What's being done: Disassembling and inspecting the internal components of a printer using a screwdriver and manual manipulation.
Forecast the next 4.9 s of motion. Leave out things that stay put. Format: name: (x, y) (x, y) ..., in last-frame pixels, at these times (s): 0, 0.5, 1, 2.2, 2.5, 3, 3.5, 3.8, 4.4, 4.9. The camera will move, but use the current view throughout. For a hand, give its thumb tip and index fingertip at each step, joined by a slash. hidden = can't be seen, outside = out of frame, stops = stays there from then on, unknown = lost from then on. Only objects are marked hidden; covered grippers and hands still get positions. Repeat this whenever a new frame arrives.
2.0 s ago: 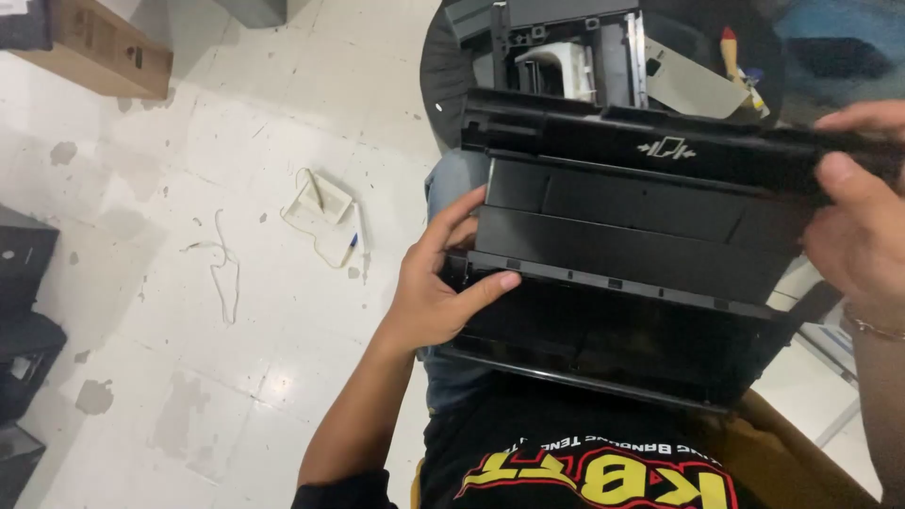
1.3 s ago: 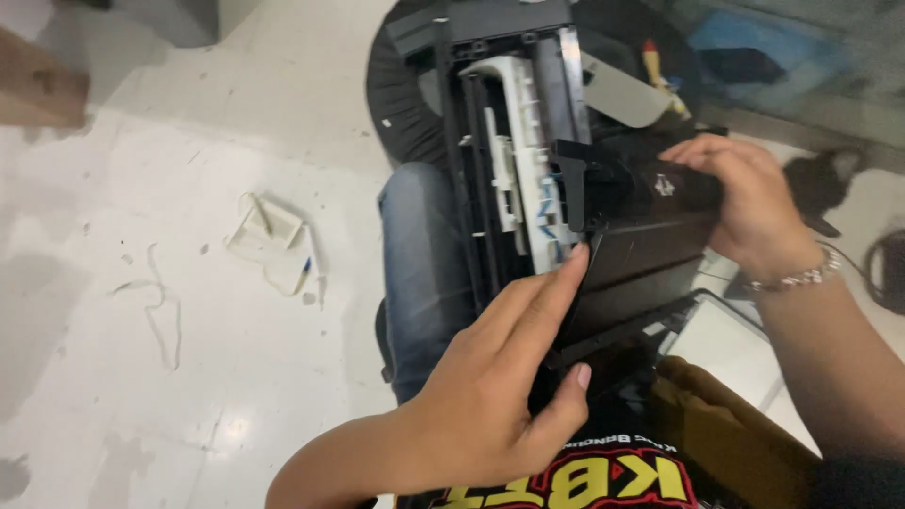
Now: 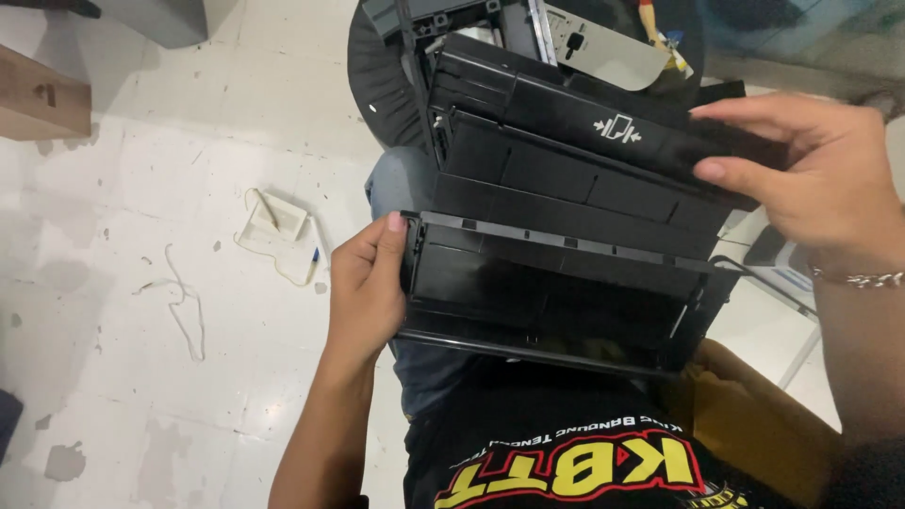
black printer cover panel with folding paper tray: (573, 226) (564, 247) (539, 230) (521, 90) (522, 146) (487, 161) (508, 183) (514, 176) (511, 159) (508, 168)
black printer body: (467, 28) (467, 28) (467, 28) (467, 28) (467, 28) (467, 28) (467, 28) (467, 28) (467, 28) (428, 157)
left hand: (396, 214)/(416, 263) (393, 182)/(379, 240) (386, 146)/(398, 199) (372, 231)/(372, 108) (481, 136)/(431, 86) (437, 153)/(397, 97) (470, 180)/(401, 148) (478, 187)/(406, 149) (473, 164)/(419, 132) (469, 194)/(384, 147)
right hand: (693, 169)/(703, 114) (693, 193)/(679, 150) (661, 226)/(645, 165) (695, 174)/(691, 81) (477, 270)/(480, 264) (566, 194)/(566, 139) (570, 223)/(592, 146) (577, 220)/(593, 152) (564, 194)/(587, 131) (550, 134)/(564, 83)

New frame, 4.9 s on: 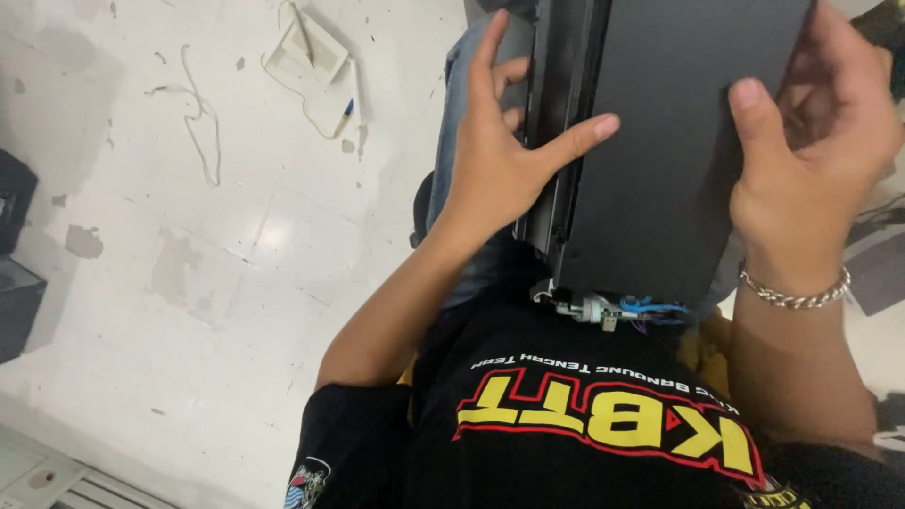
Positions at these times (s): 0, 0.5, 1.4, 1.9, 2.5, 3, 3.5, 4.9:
black printer cover panel with folding paper tray: (665, 106) (657, 132) (673, 127) (674, 112) (679, 78) (676, 14) outside outside
black printer body: (651, 120) (646, 125) (650, 122) (649, 104) (665, 76) (668, 52) (669, 43) (666, 29)
left hand: (600, 128)/(502, 15) (598, 157)/(519, 39) unknown
right hand: (745, 73)/outside (754, 75)/(799, 26) (771, 110)/(813, 60) (777, 92)/(854, 1) outside outside outside outside

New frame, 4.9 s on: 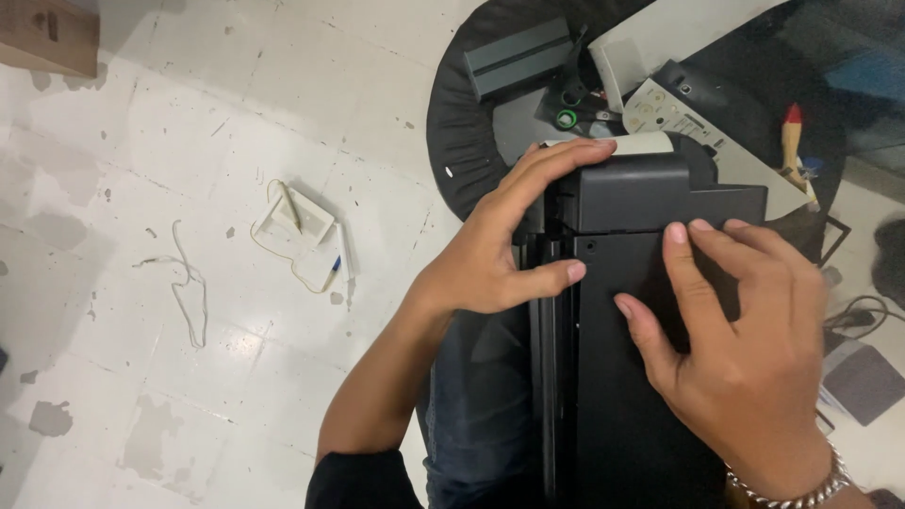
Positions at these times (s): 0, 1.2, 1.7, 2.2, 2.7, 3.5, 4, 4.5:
black printer cover panel with folding paper tray: (643, 382) (641, 392) (722, 422) outside outside outside outside outside
black printer body: (633, 353) (594, 349) (657, 377) (797, 493) (738, 486) (717, 409) (723, 382) (716, 414)
left hand: (586, 263)/(600, 151) (518, 227)/(494, 154) (615, 220)/(603, 164) (799, 508)/(760, 351) outside/(721, 453) outside/(814, 418) outside/(829, 425) outside/(824, 443)
right hand: (625, 294)/(671, 232) (637, 298)/(702, 229) (739, 333)/(814, 265) outside outside outside (773, 493)/(814, 439) outside

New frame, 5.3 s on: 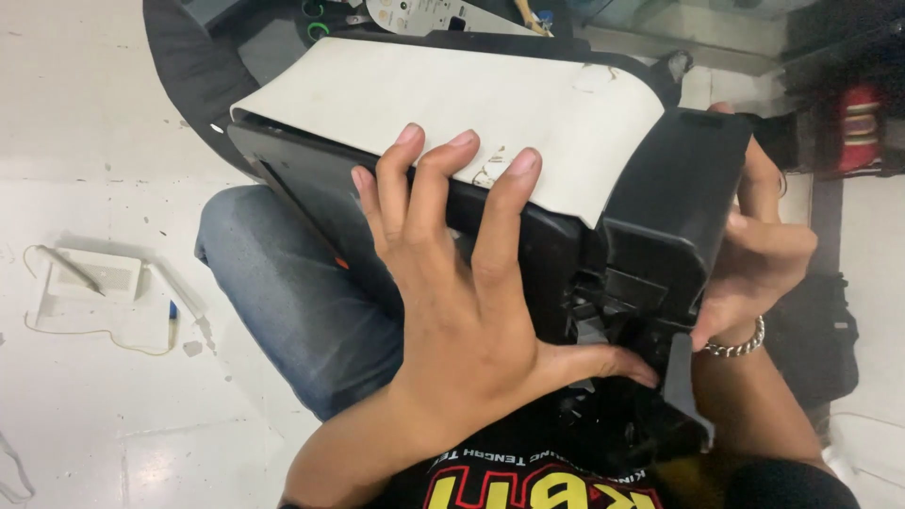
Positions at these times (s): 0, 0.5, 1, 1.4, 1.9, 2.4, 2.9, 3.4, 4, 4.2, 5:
black printer cover panel with folding paper tray: (672, 382) (649, 367) (648, 364) (672, 366) (666, 366) (627, 365) (636, 312) (582, 247) (491, 203) (477, 197) (464, 236)
black printer body: (523, 226) (508, 214) (512, 219) (534, 223) (533, 223) (502, 222) (521, 216) (527, 217) (464, 191) (454, 184) (448, 221)
left hand: (668, 374)/(523, 158) (638, 356)/(503, 171) (633, 361)/(496, 181) (647, 367)/(514, 193) (642, 365)/(507, 197) (612, 356)/(478, 194) (519, 274)/(486, 116) (536, 138)/outside (356, 36)/outside (343, 17)/outside (320, 70)/outside
right hand: (689, 337)/(733, 230) (681, 342)/(725, 230) (669, 359)/(725, 202) (683, 367)/(741, 217) (694, 326)/(746, 129) (670, 311)/(680, 146) (664, 250)/(675, 124) (548, 93)/(600, 33) outside outside (444, 20)/(421, 68)

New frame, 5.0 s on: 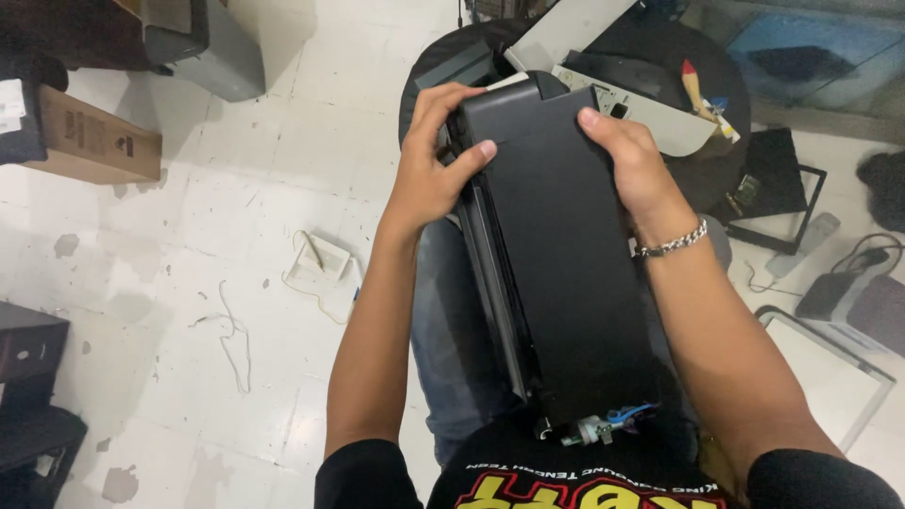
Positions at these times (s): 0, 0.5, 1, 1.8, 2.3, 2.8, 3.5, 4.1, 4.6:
black printer cover panel with folding paper tray: (568, 269) (580, 339) (585, 317) (588, 329) (580, 313) (565, 285) (498, 263) (507, 253) (509, 257)
black printer body: (559, 254) (570, 312) (580, 291) (578, 302) (572, 294) (559, 266) (514, 255) (529, 244) (525, 239)
left hand: (491, 145)/(484, 96) (529, 224)/(504, 155) (573, 219)/(571, 112) (601, 213)/(606, 151) (480, 204)/(506, 125) (480, 162)/(480, 101) (425, 147)/(405, 87) (435, 141)/(420, 90) (437, 139)/(419, 100)
right hand: (585, 116)/(564, 145) (646, 198)/(599, 185) (618, 204)/(601, 163) (614, 190)/(599, 170) (620, 159)/(603, 166) (587, 132)/(581, 149) (583, 143)/(587, 134) (676, 149)/(704, 125) (720, 108)/(720, 108)

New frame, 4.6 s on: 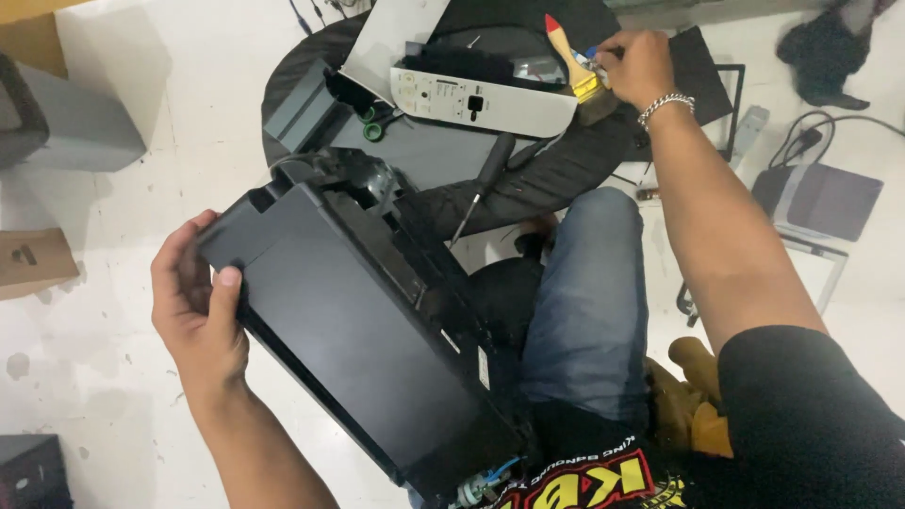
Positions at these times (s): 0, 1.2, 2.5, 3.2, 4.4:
black printer cover panel with folding paper tray: (368, 353) (360, 365) (366, 380) (361, 378) hidden
black printer body: (382, 325) (344, 349) (349, 370) (346, 370) hidden
small screw: hidden hidden (237, 310) (215, 305) hidden
left hand: (232, 266)/(194, 227) (274, 283)/(189, 225) (286, 303)/(168, 245) (291, 301)/(173, 243) unknown
right hand: (598, 51)/(599, 50) (591, 54)/(593, 49) (246, 306)/(229, 303) (222, 297)/(222, 309) unknown

